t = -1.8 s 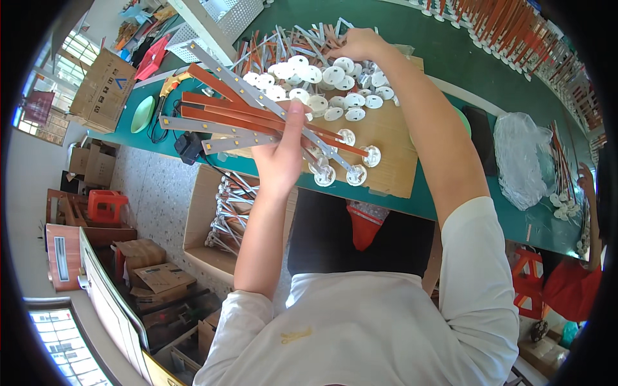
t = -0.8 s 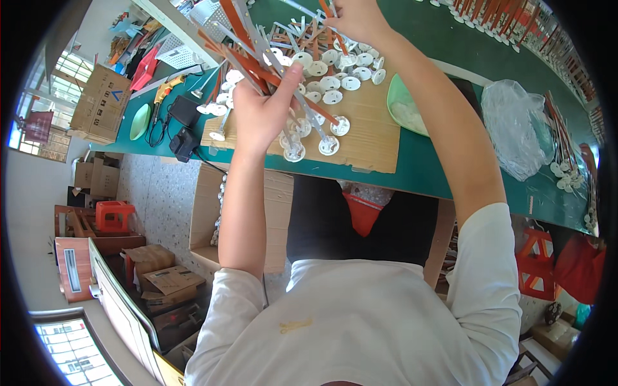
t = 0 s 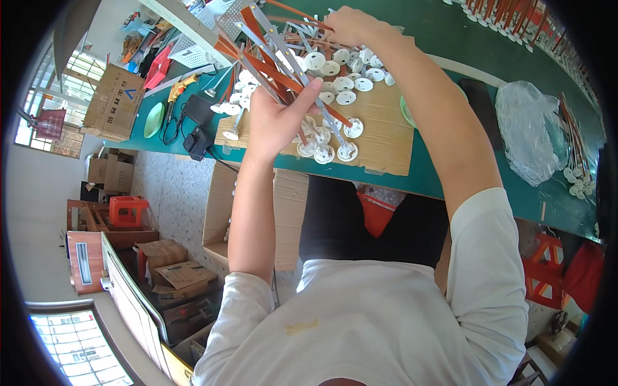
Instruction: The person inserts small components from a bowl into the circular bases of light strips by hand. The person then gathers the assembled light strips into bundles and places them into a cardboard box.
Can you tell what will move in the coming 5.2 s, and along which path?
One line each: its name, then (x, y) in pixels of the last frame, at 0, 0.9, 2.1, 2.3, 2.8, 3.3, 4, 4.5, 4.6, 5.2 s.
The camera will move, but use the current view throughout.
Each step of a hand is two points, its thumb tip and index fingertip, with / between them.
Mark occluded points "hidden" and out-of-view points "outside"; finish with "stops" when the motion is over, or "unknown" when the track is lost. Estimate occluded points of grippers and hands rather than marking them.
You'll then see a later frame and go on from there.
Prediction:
bundle of orange and silver light strips: (288, 87) (275, 94) (287, 82) (329, 76) (311, 60) (328, 69) (404, 230) (405, 215) stops
left hand: (318, 87)/(314, 85) (311, 91)/(302, 88) (324, 66)/(319, 67) (367, 75)/(342, 39) (349, 30)/(325, 13) (395, 45)/(379, 49) (388, 267)/(403, 252) (402, 234)/(404, 241) (404, 230)/(403, 240) (404, 227)/(407, 233)
right hand: (328, 34)/(338, 32) (346, 119)/(360, 120) (318, 141)/(327, 88) (331, 128)/(350, 81) (320, 111)/(328, 63) (317, 108)/(326, 74) (384, 230)/(395, 228) (537, 136)/(535, 135) (548, 123)/(550, 122) (566, 154)/(567, 160)

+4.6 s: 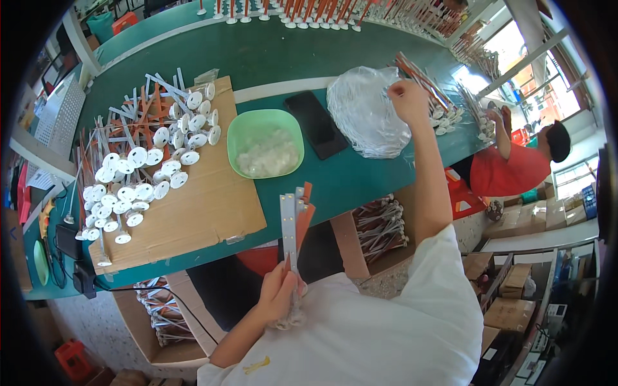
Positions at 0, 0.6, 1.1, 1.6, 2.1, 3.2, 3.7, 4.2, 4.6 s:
bundle of orange and silver light strips: (293, 253) (290, 253) (298, 251) (290, 262) (276, 266) (273, 264) (263, 262) (266, 256) (215, 268)
white twist tie: hidden (412, 112) (281, 262) (277, 271) (272, 280) (273, 272) (263, 271) (269, 268) (217, 275)
left hand: (294, 270)/(300, 276) (292, 268)/(299, 269) (299, 267)/(308, 240) (293, 281)/(295, 267) (276, 283)/(287, 275) (271, 271)/(266, 270) (265, 273)/(266, 274) (263, 266)/(262, 267) (220, 275)/(222, 267)
right hand: (391, 96)/(393, 93) (420, 113)/(424, 116) (314, 251)/(306, 248) (307, 281)/(284, 273) (283, 276)/(280, 274) (275, 272)/(269, 266) (273, 271)/(267, 264) (275, 269)/(269, 260) (242, 252)/(246, 261)

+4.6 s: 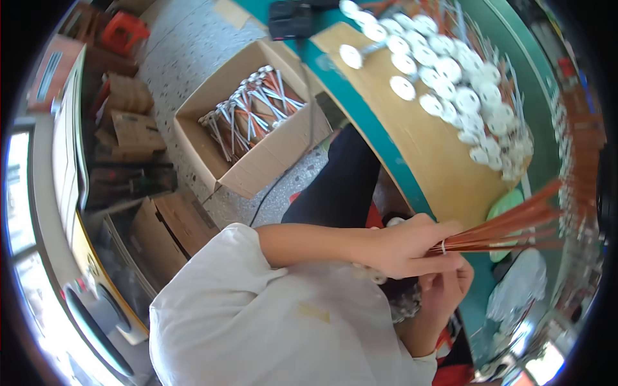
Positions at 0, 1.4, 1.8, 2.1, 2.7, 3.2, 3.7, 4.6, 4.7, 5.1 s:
bundle of orange and silver light strips: (452, 245) (243, 140) hidden hidden hidden hidden hidden hidden hidden hidden
second bundle of orange and silver light strips: hidden hidden hidden hidden (510, 115) (527, 122) (541, 125) (587, 222) (586, 224) (593, 261)
left hand: (456, 259)/(451, 250) (258, 143)/(251, 143) (212, 16)/(214, 22) (418, 82)/(414, 91) (452, 145)/(431, 150) (453, 147)/(433, 148) (454, 148)/(434, 148) (522, 167)/(520, 153) (528, 134)/(524, 124) (565, 196)/(566, 167)
right hand: (456, 256)/(440, 256) (364, 130)/(374, 103) (342, 102)/(354, 94) (428, 209)/(437, 212) (502, 112)/(513, 120) (522, 129)/(524, 129) (532, 138)/(534, 136) (580, 232)/(581, 235) (578, 233)/(579, 238) (587, 267)/(587, 264)

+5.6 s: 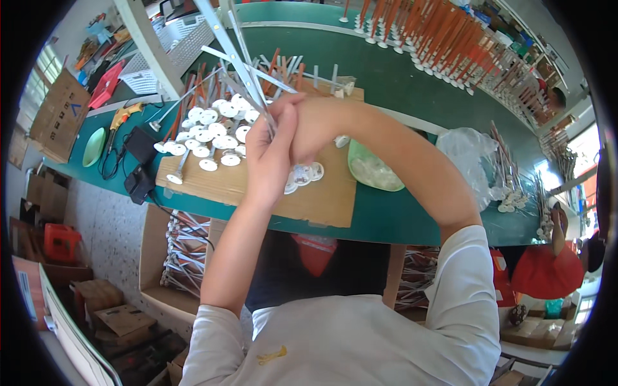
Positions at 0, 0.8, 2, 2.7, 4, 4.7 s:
second bundle of orange and silver light strips: (266, 111) (195, 180) (189, 224) (196, 234) (198, 212) (196, 195)
handful of light strips with white bases: hidden hidden (292, 85) (311, 51) (319, 85) (316, 63)
left hand: (292, 111)/(303, 98) (201, 161)/(214, 165) (178, 203)/(198, 226) (184, 205)/(202, 230) (186, 180)/(206, 209) (200, 168)/(214, 195)
right hand: (299, 163)/(289, 154) (277, 39)/(289, 45) (287, 86)/(291, 82) (305, 48)/(303, 53) (322, 99)/(328, 98) (301, 62)/(303, 67)

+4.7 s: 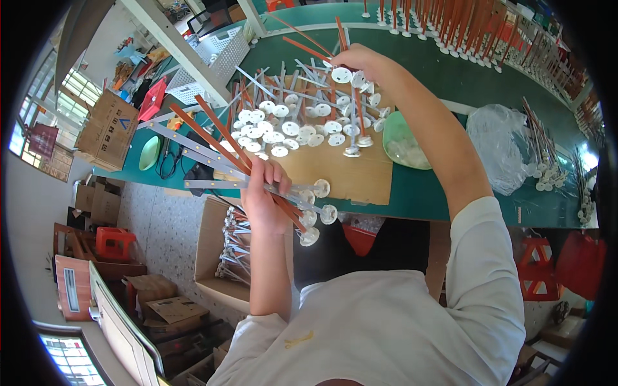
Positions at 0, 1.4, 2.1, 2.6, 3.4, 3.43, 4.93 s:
second bundle of orange and silver light strips: (253, 178) (257, 125) (278, 112) (286, 106) (315, 98) (320, 96) (309, 128)
handful of light strips with white bases: (346, 63) (332, 28) (352, 34) (385, 37) (323, 89) (326, 89) hidden
left hand: (255, 156)/(268, 178) (269, 110)/(272, 124) (294, 100)/(296, 113) (302, 87)/(306, 101) (351, 123)/(332, 96) (350, 121)/(332, 97) (331, 93)/(337, 108)
right hand: (332, 64)/(335, 67) outside (342, 6)/(343, 6) (364, 30)/(384, 19) (317, 105)/(325, 83) (318, 112)/(325, 82) (313, 168)/(325, 109)

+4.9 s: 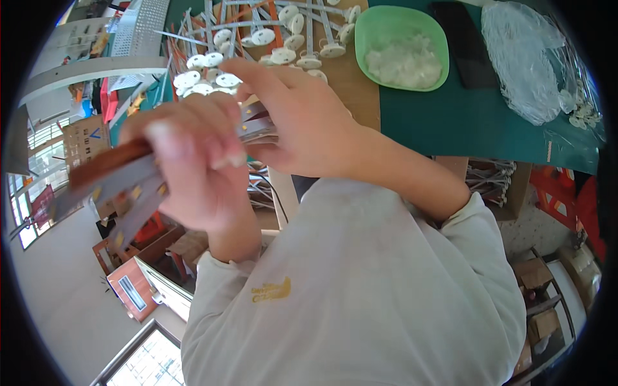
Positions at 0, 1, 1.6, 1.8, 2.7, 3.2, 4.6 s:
second bundle of orange and silver light strips: (198, 145) (354, 121) (385, 125) (316, 112) (334, 75) (346, 91) (332, 128)
left hand: (158, 139)/(194, 131) (372, 174)/(364, 141) (367, 145)/(384, 150) (315, 126)/(338, 136) (340, 102)/(354, 90) (339, 122)/(367, 80) (331, 133)/(355, 142)
right hand: (253, 146)/(228, 70) (320, 95)/(334, 129) (415, 116)/(402, 103) (556, 57)/(557, 57) (582, 91)/(576, 86) (378, 77)/(376, 70) (356, 139)/(346, 126)

